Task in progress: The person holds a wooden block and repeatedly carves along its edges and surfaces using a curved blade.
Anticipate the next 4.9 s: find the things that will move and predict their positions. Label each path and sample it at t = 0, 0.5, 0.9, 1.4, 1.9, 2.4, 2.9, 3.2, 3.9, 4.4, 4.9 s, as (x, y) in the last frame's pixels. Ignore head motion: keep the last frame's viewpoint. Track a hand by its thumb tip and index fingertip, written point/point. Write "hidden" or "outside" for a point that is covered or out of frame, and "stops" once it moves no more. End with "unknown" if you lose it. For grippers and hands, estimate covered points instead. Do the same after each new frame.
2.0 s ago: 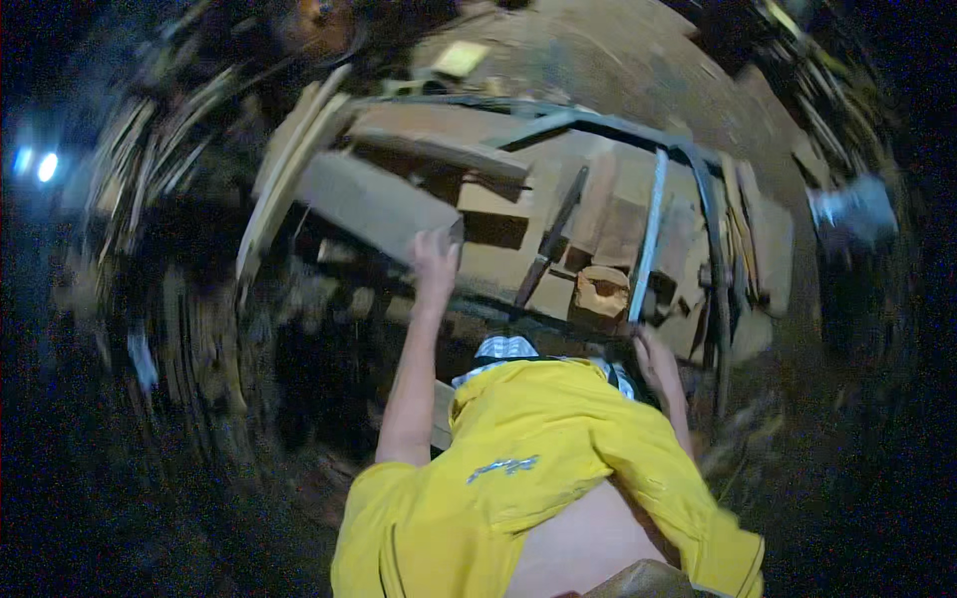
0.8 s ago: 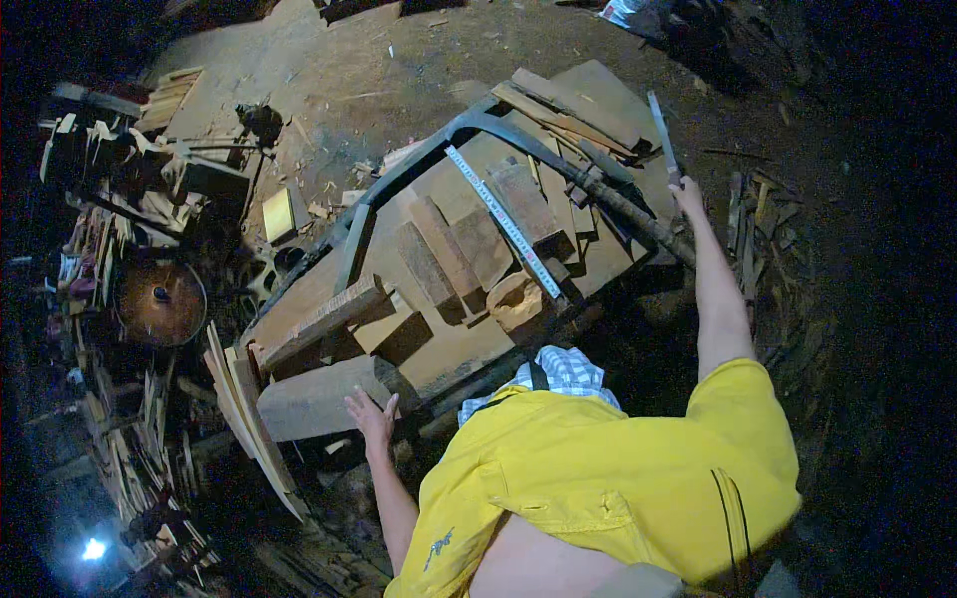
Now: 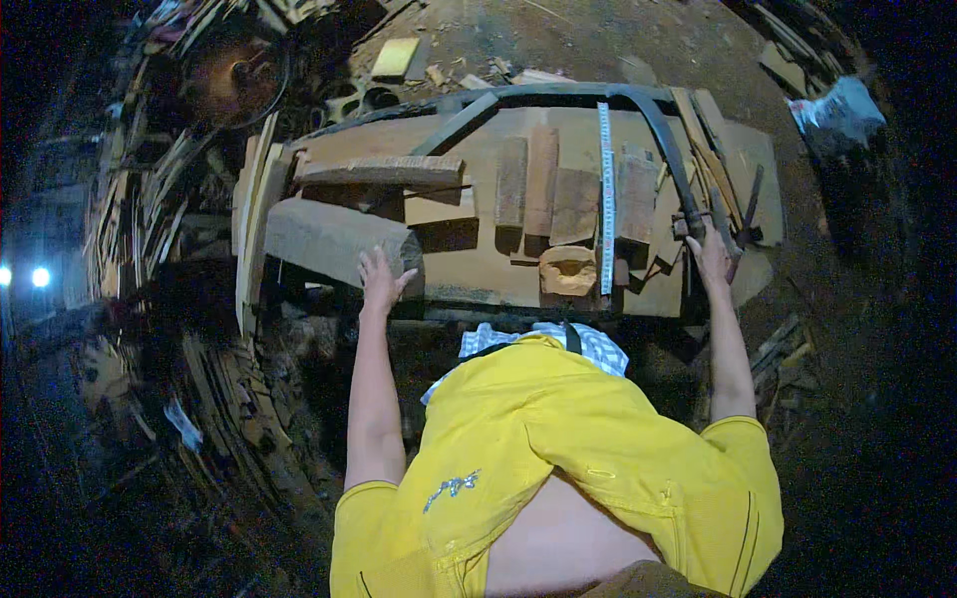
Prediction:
curved billhook blade with long handle: (680, 182) (712, 202) (636, 315) (364, 267) (292, 262) (633, 387) (728, 367) (722, 357) (738, 341) (681, 308) (428, 277)
flat reddish-brown wooden block: (637, 200) (637, 200) (637, 200) (637, 200) (637, 200) (637, 200) (637, 200) (637, 195) (631, 180) (474, 229) (358, 232)
left hand: (413, 272)/(374, 246) (418, 273)/(380, 247) (421, 270)/(386, 246) (433, 270)/(405, 249) (391, 266)/(385, 253) (556, 226)/(572, 209) (580, 228)/(608, 215) (586, 220)/(606, 204) (584, 169)/(586, 159) (418, 239)/(451, 223) (370, 255)/(385, 244)
right hand: (692, 236)/(706, 219) (714, 259)/(725, 245) (738, 310)/(714, 297) (615, 268)/(599, 276) (520, 340)/(524, 327) (598, 409)/(599, 401) (662, 397)/(660, 387) (653, 390)/(651, 382) (670, 372)/(667, 364) (658, 358)/(664, 345) (569, 349)/(585, 327)

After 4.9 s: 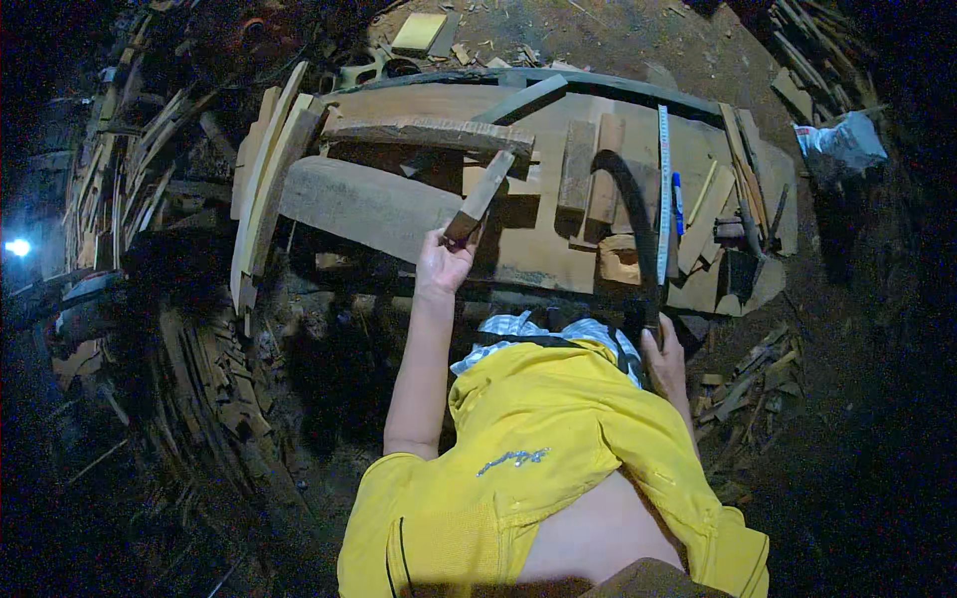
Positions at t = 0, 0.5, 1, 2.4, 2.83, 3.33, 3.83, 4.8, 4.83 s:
curved billhook blade with long handle: (648, 266) (486, 200) (460, 183) (485, 171) (444, 192) (481, 173) (473, 183) stops
flat reddish-brown wooden block: (480, 197) (435, 169) (442, 162) (448, 161) (453, 155) (465, 160) (480, 167) (477, 176) (474, 175)
left hand: (441, 223)/(454, 212) (415, 175)/(445, 180) (412, 176)/(440, 184) (430, 213)/(428, 185) (449, 203)/(446, 181) (439, 212)/(442, 183) (440, 225)/(447, 195) stops
right hand: (646, 333)/(657, 314) (531, 278)/(528, 234) (512, 255)/(499, 211) (521, 250)/(514, 207) (510, 267)/(497, 223) (525, 262)/(518, 211) (530, 263)/(523, 221) (522, 277)/(515, 225) (521, 276)/(516, 224)

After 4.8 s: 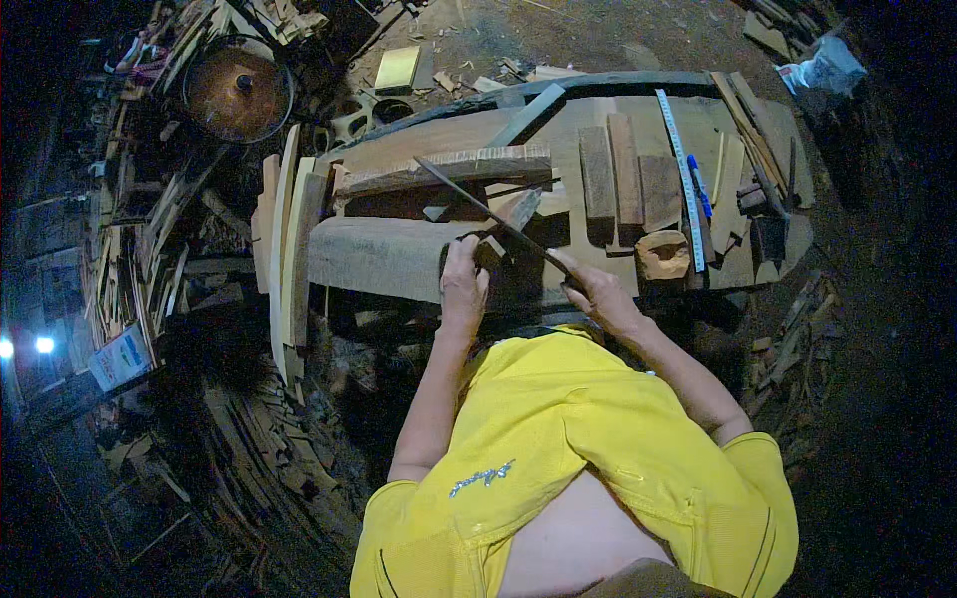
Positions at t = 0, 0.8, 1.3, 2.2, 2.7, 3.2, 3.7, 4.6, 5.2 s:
curved billhook blade with long handle: (505, 226) (525, 221) (504, 240) (501, 245) (497, 255) (498, 231) (516, 230) (502, 236) (769, 201)
flat reddish-brown wooden block: (510, 223) (514, 224) (515, 228) (519, 230) (516, 228) (515, 228) (517, 227) (518, 223) (715, 209)
left hand: (478, 271)/(475, 238) (488, 270)/(488, 236) (491, 283)/(492, 247) (497, 287)/(500, 251) (494, 277)/(497, 245) (487, 276)/(484, 246) (491, 279)/(494, 243) (493, 280)/(493, 246) (687, 189)/(670, 199)
right hand: (569, 303)/(554, 254) (579, 296)/(567, 249) (588, 308)/(573, 268) (585, 311)/(572, 274) (578, 323)/(565, 280) (569, 304)/(556, 262) (578, 300)/(569, 260) (581, 292)/(565, 254) (755, 281)/(770, 256)

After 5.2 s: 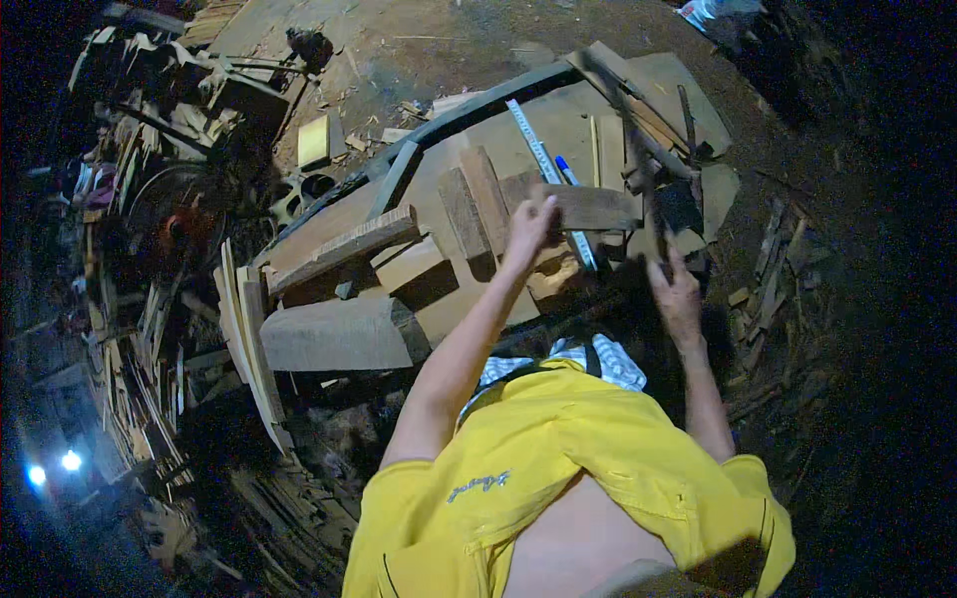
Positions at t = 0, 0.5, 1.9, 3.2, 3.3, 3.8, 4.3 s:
curved billhook blade with long handle: (644, 176) (680, 215) (415, 271) (390, 278) (376, 286) stops
flat reddish-brown wooden block: (586, 208) (610, 180) stops
long orange-brown wooden block: (487, 200) (491, 215) (359, 283) (368, 311) (362, 306) stops
left hand: (551, 199)/(542, 212) (509, 163)/(481, 148) (338, 303)/(308, 277) (348, 348)/(335, 333) (346, 338)/(332, 328) (337, 331)/(326, 322) (328, 331)/(333, 321)
right hand: (650, 269)/(664, 236) (673, 290)/(686, 268) (460, 348)/(453, 310) (443, 316)/(421, 291) (437, 324)/(413, 299) stops

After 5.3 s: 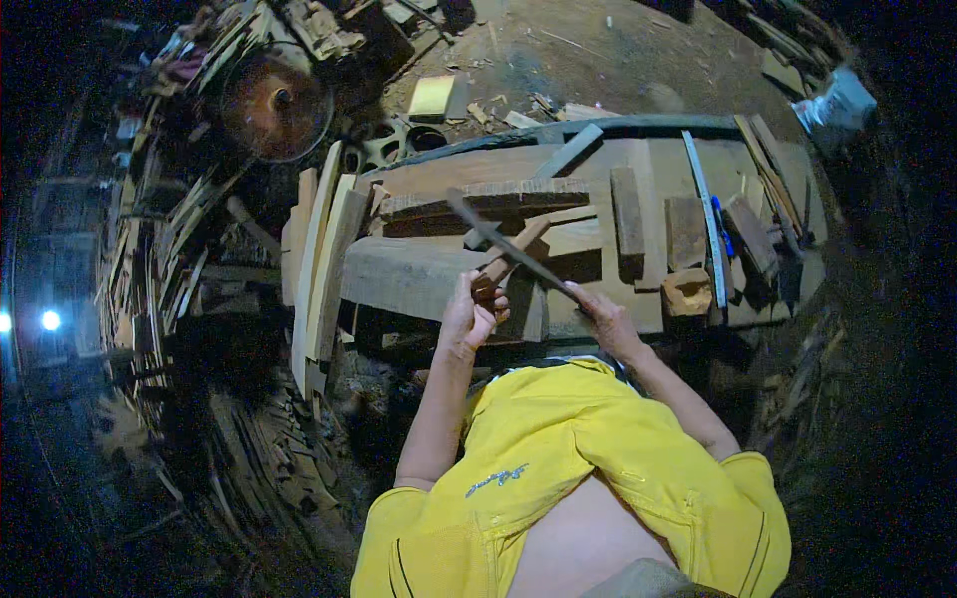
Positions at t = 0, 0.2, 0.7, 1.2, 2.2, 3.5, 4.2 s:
curved billhook blade with long handle: (526, 262) (550, 238) (553, 242) (529, 240) (543, 243) (529, 259) (519, 251)
left hand: (470, 268)/(487, 271) (475, 271)/(493, 278) (473, 267)/(499, 274) (469, 275)/(501, 272) (489, 266)/(490, 259) (484, 286)/(475, 260) (462, 262)/(440, 241)
right hand: (580, 316)/(572, 283) (591, 300)/(585, 267) (593, 306)/(586, 275) (587, 298)/(576, 268) (589, 302)/(579, 271) (576, 312)/(571, 279) (541, 304)/(539, 269)

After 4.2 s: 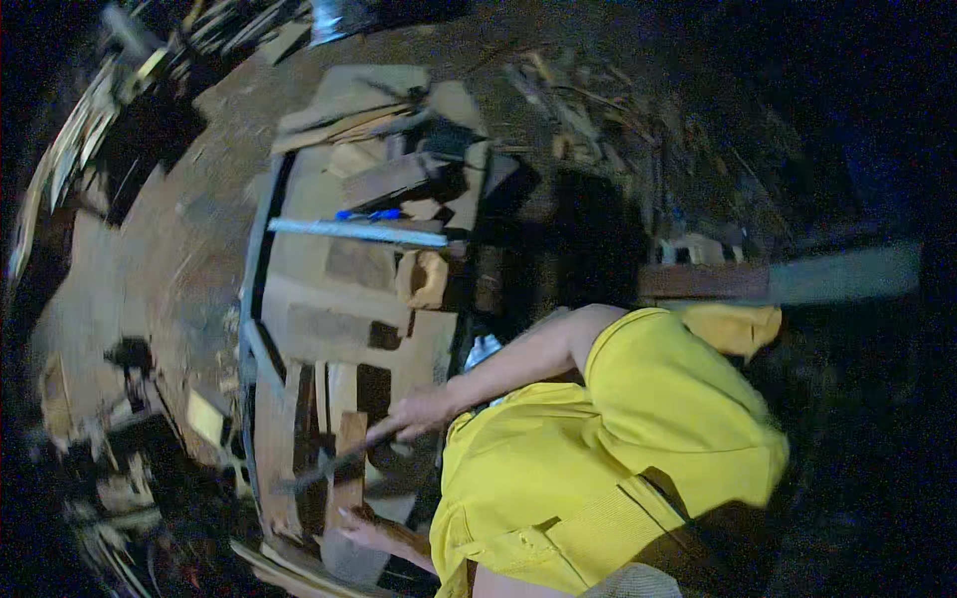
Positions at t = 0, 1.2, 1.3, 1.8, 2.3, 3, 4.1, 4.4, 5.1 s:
curved billhook blade with long handle: (347, 453) (327, 450) (338, 426) (375, 413) (307, 329) (334, 394) (345, 443) (345, 426) (346, 408)
long orange-brown wooden block: (350, 466) (339, 479) (356, 467) (377, 447) (338, 422) (310, 438) (342, 434) (348, 438) (356, 454)
left hand: (352, 499)/(330, 508) (371, 504)/(349, 498) (380, 496)/(350, 490) (405, 461)/(382, 473) (382, 439)/(377, 427) (310, 450)/(307, 461) (374, 471)/(351, 473) (380, 466)/(354, 470) (372, 464)/(346, 481)
right hand: (403, 441)/(367, 439) (388, 431)/(352, 424) (396, 410)/(363, 407) (428, 381)/(392, 385) (367, 325)/(342, 314) (408, 364)/(369, 361) (414, 386)/(372, 396) (413, 371)/(377, 383) (410, 363)/(374, 370)

